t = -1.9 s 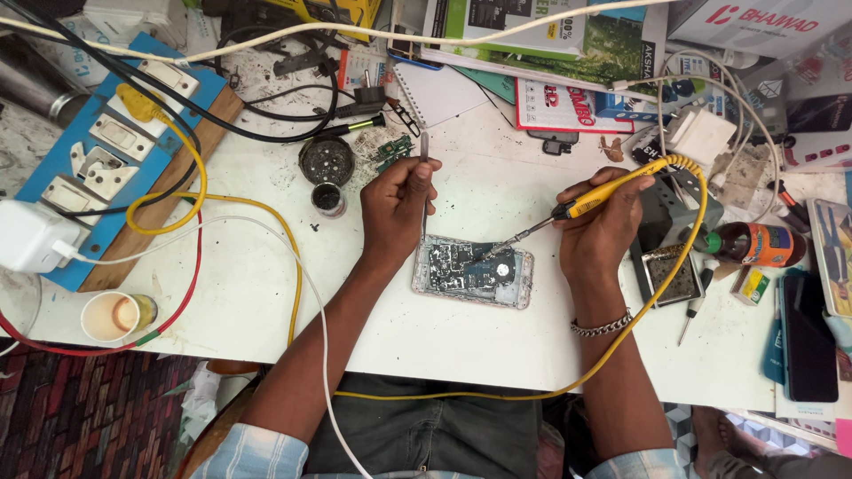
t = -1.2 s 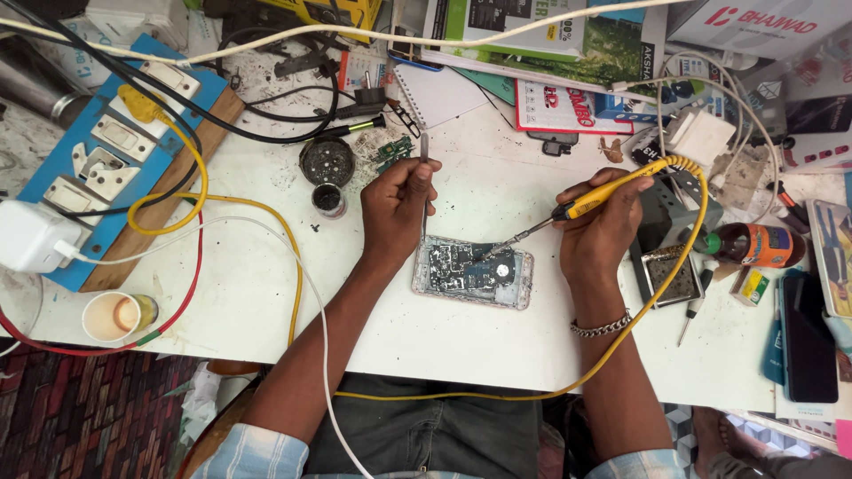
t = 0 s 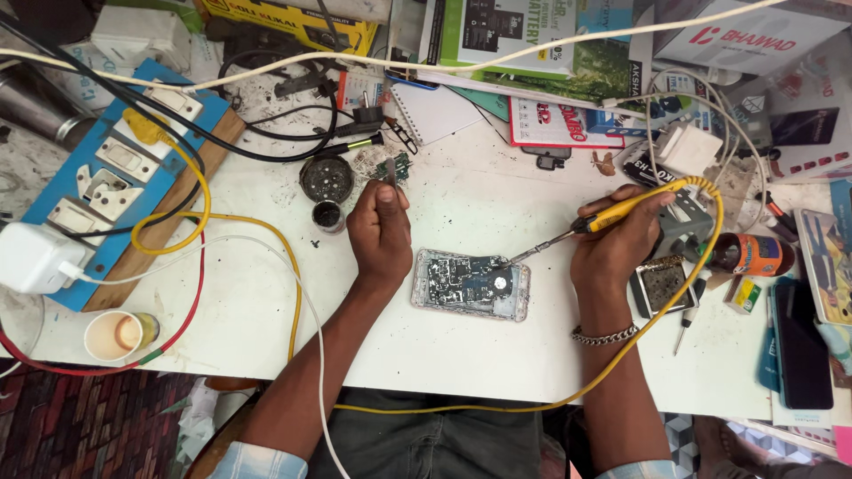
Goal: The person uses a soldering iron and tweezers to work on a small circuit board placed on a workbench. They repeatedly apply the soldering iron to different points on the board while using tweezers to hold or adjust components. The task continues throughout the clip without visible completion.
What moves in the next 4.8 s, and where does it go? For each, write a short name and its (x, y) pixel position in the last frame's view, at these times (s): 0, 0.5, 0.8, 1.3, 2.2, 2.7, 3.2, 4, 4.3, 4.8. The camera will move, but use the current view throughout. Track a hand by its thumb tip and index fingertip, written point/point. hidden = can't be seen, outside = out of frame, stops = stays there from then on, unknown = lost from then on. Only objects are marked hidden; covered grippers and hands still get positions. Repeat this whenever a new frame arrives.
yellow soldering iron: (607, 217) (618, 223) (622, 227) (625, 252) (599, 248) (599, 250) (594, 253) stops
metal tweezers: (391, 184) (453, 274) (445, 269) (445, 281) (432, 290) (436, 237) (429, 259) (421, 259) stops
left hand: (385, 190)/(402, 212) (462, 318)/(453, 251) (457, 303)/(442, 252) (458, 319)/(445, 263) (456, 295)/(448, 257) (429, 238)/(452, 215) (432, 268)/(438, 265) (434, 264)/(436, 267) (437, 263)/(435, 278) (436, 262)/(435, 276)
right hand: (675, 199)/(620, 195) (684, 204)/(630, 201) (687, 212)/(635, 206) (692, 246)/(638, 234) (645, 239)/(612, 226) (635, 245)/(608, 234) (630, 244)/(603, 239) stops

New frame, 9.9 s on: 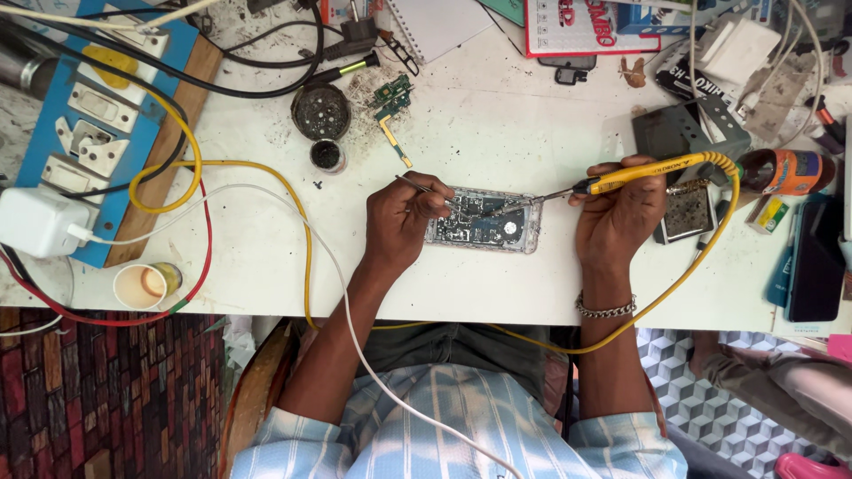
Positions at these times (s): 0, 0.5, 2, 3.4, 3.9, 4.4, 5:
right hand: (654, 180)/(626, 165) (664, 177)/(633, 162) (656, 178)/(626, 163) (664, 179)/(635, 165) (660, 175)/(632, 164) (652, 173)/(627, 163) (677, 177)/(642, 167)

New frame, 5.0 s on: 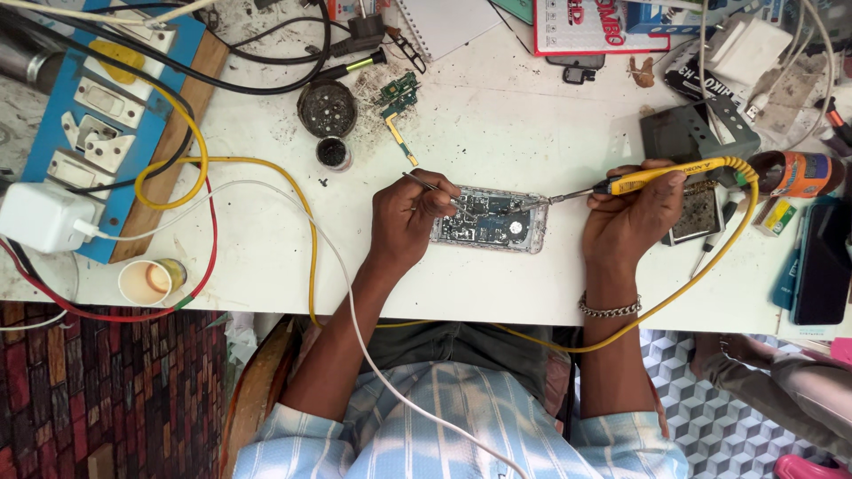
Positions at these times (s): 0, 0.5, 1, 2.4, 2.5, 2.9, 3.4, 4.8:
yellow soldering iron: (628, 182) (626, 184) (622, 184) (621, 182) (620, 182) (619, 181) (613, 180) (610, 180)
right hand: (683, 177)/(647, 167) (679, 176)/(647, 167) (674, 173)/(642, 168) (673, 177)/(642, 166) (672, 177)/(642, 166) (676, 178)/(639, 165) (667, 176)/(633, 162) (661, 175)/(628, 166)

